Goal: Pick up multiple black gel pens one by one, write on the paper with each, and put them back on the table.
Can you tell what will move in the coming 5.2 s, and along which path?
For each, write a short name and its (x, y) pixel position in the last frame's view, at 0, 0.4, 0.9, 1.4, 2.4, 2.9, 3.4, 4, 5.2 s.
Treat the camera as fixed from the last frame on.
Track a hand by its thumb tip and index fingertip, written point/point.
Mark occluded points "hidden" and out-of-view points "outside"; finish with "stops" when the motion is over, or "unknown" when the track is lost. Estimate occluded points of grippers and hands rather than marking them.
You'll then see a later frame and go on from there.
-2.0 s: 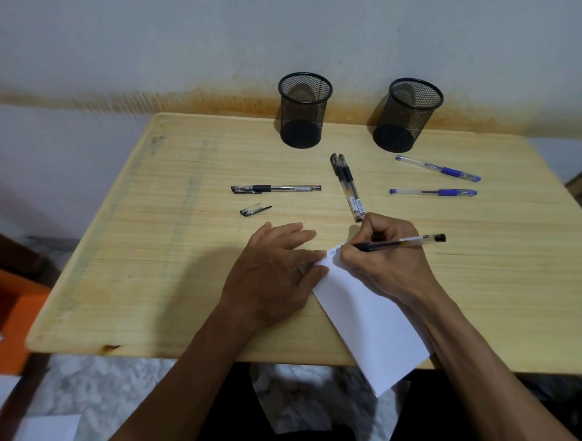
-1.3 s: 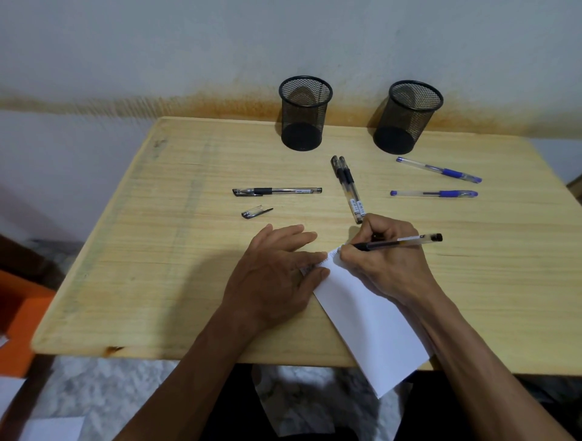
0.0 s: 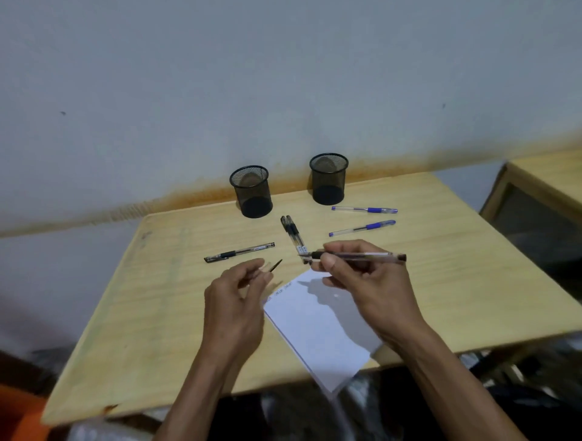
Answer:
black gel pen: (355, 257) (351, 253) (336, 259) (305, 264) (302, 227) hidden hidden (305, 238) (305, 238)
black gel pen: (240, 252) (240, 252) (240, 252) (240, 252) (240, 252) (240, 252) (242, 233) (303, 248) (322, 271)
clear pen cap with black clip: (270, 268) (293, 272) (283, 274) (271, 256) (296, 217) hidden hidden (296, 219) (296, 219)
clear pen cap with black clip: (213, 259) (213, 259) (213, 259) (213, 259) (213, 259) (213, 259) (223, 234) (274, 271) hidden
left hand: (266, 272)/(266, 263) (283, 279)/(289, 271) (282, 274)/(287, 270) (275, 258)/(278, 252) (286, 299)/(290, 286) (285, 299)/(291, 282) (284, 298)/(282, 280) (269, 275)/(274, 271) (241, 272)/(236, 263)
right hand: (324, 260)/(325, 250) (319, 257)/(321, 256) (301, 266)/(304, 265) (304, 268)/(307, 265) (307, 226)/(316, 232) (249, 236)/(255, 228) (265, 235)/(268, 236) (311, 242)/(319, 232) (314, 275)/(312, 278)

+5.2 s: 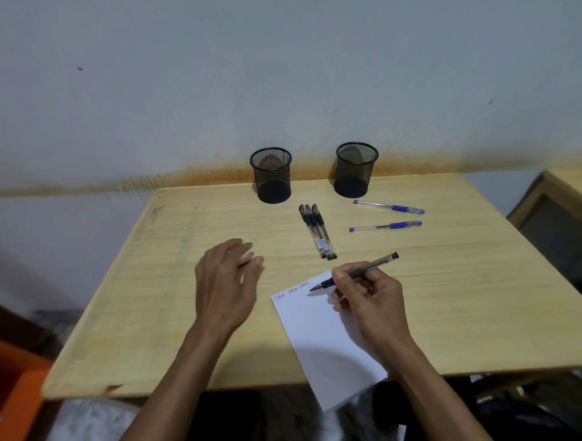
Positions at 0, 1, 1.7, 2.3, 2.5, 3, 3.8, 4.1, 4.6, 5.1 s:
black gel pen: (355, 273) (350, 250) (352, 272) (354, 272) (355, 271) (385, 262) (370, 269) (361, 265) (362, 257) (357, 255)
clear pen cap with black clip: hidden (244, 261) (244, 261) (244, 261) (244, 261) (244, 261) (248, 260) (249, 259) (294, 261) (302, 267)
left hand: (257, 260)/(251, 250) (301, 298)/(297, 282) (302, 296)/(302, 272) (302, 296)/(302, 272) (301, 296)/(302, 273) (303, 295)/(302, 269) (243, 264)/(238, 260) (246, 263)/(247, 261) (282, 265)/(290, 260) (296, 268)/(302, 261)
right hand: (337, 273)/(334, 275) (321, 257)/(325, 261) (315, 282)/(324, 281) (317, 283)/(329, 283) (318, 282)/(331, 281) (338, 262)/(348, 266) (330, 265)/(337, 268) (326, 266)/(336, 265) (323, 257)/(329, 256) (319, 258)/(320, 257)

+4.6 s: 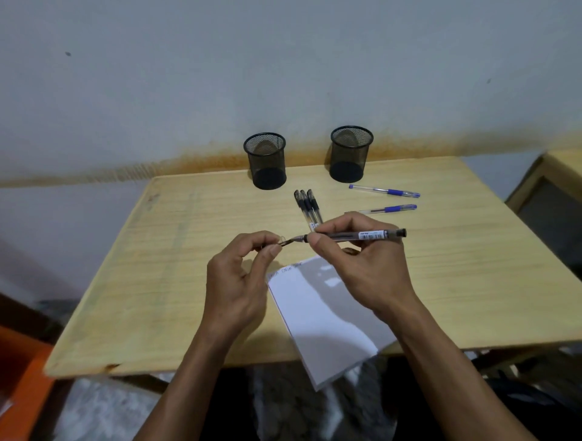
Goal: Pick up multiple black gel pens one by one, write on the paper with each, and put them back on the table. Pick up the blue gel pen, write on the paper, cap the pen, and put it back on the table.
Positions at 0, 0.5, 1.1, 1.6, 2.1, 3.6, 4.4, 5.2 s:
black gel pen: (351, 236) (347, 236) (351, 233) (396, 252) outside outside hidden hidden
blue gel pen: (383, 210) (383, 210) (383, 210) (383, 210) (383, 210) (383, 210) (383, 210) (369, 210)
clear pen cap with black clip: (285, 242) (293, 247) (302, 241) (376, 249) outside hidden hidden hidden
left hand: (273, 246)/(280, 241) (287, 249)/(293, 242) (299, 244)/(303, 238) (379, 251)/(381, 238) (575, 278)/(541, 223) outside/(579, 287) (302, 234)/(291, 217) (314, 265)/(307, 243)
right hand: (313, 237)/(318, 236) (309, 238)/(310, 237) (353, 222)/(375, 192) (390, 256)/(396, 247) outside outside (393, 207)/(395, 200) (376, 213)/(374, 207)

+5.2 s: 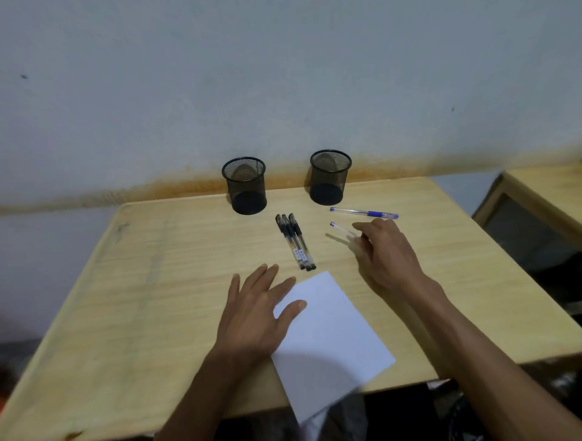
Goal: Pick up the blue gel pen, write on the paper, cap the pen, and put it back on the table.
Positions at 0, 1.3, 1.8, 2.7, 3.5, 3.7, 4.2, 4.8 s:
blue gel pen: (352, 234) (361, 257) (367, 264) (338, 279) (340, 279) (344, 279) stops
clear pen cap with blue clip: hidden (262, 256) (258, 242) (249, 246) stops
left hand: (301, 297)/(291, 271) (258, 259)/(257, 266) (253, 239)/(251, 251) (286, 310)/(283, 294) (285, 310)/(289, 293) stops
right hand: (359, 238)/(356, 231) (347, 254)/(339, 263) (352, 261)/(346, 271) (302, 291)/(307, 288) (300, 291)/(312, 290) (303, 293)/(316, 292) stops

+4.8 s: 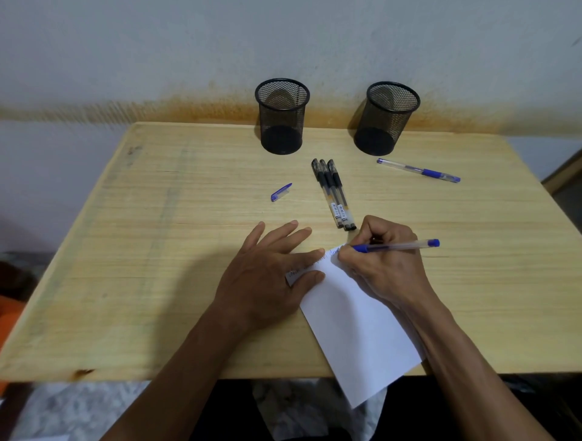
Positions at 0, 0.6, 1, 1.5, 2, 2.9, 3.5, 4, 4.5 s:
blue gel pen: (391, 246) (396, 246) (495, 252) outside outside hidden hidden outside (464, 200)
clear pen cap with blue clip: (281, 192) (281, 192) (281, 192) (292, 194) (330, 211) (375, 257) (380, 245) (387, 225) (388, 167)
left hand: (319, 272)/(321, 252) (319, 271)/(321, 253) (309, 248)/(302, 227) (284, 198)/(278, 209) (313, 213)/(317, 216) (355, 253)/(368, 261) (362, 233)/(360, 247) (379, 216)/(375, 225) (354, 262)/(334, 251)
right hand: (342, 253)/(360, 255) (344, 250)/(366, 255) (386, 229)/(409, 239) (403, 263)/(415, 273) (413, 251)/(421, 241) (430, 258)/(430, 255) (438, 249)/(457, 244) (444, 233)/(448, 229) (408, 197)/(407, 207)

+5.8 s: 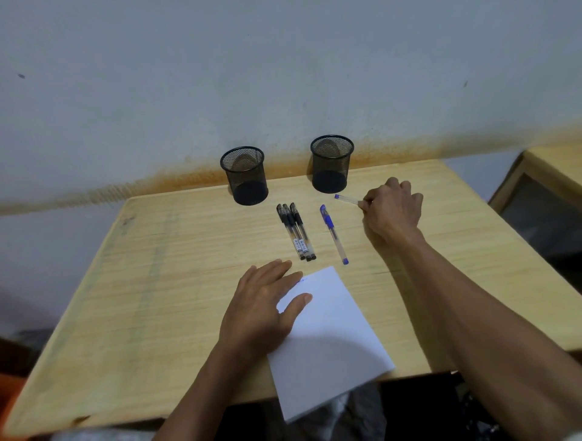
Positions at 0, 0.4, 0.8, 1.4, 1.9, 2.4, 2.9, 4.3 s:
blue gel pen: (360, 203) (357, 222) (334, 238) (349, 222) (362, 242) (351, 271) (339, 271) (344, 276)
clear pen cap with blue clip: hidden (346, 265) (300, 266) (254, 245) (265, 244) (256, 247) stops
white sheet of paper: (324, 340) (324, 340) (324, 340) (324, 340) (324, 340) (315, 354) (327, 354) (327, 354)
left hand: (305, 293)/(301, 272) (294, 278)/(286, 257) (303, 270)/(303, 262) (247, 245)/(251, 252) (263, 237)/(257, 247) (292, 292)/(289, 292) (292, 299)/(293, 284) (293, 299)/(296, 284)
right hand: (365, 198)/(371, 198) (352, 219)/(351, 211) (324, 235)/(321, 236) (341, 220)/(336, 222) (355, 238)/(349, 241) (342, 264)/(344, 269) (313, 283)/(320, 282) (320, 282)/(333, 286)

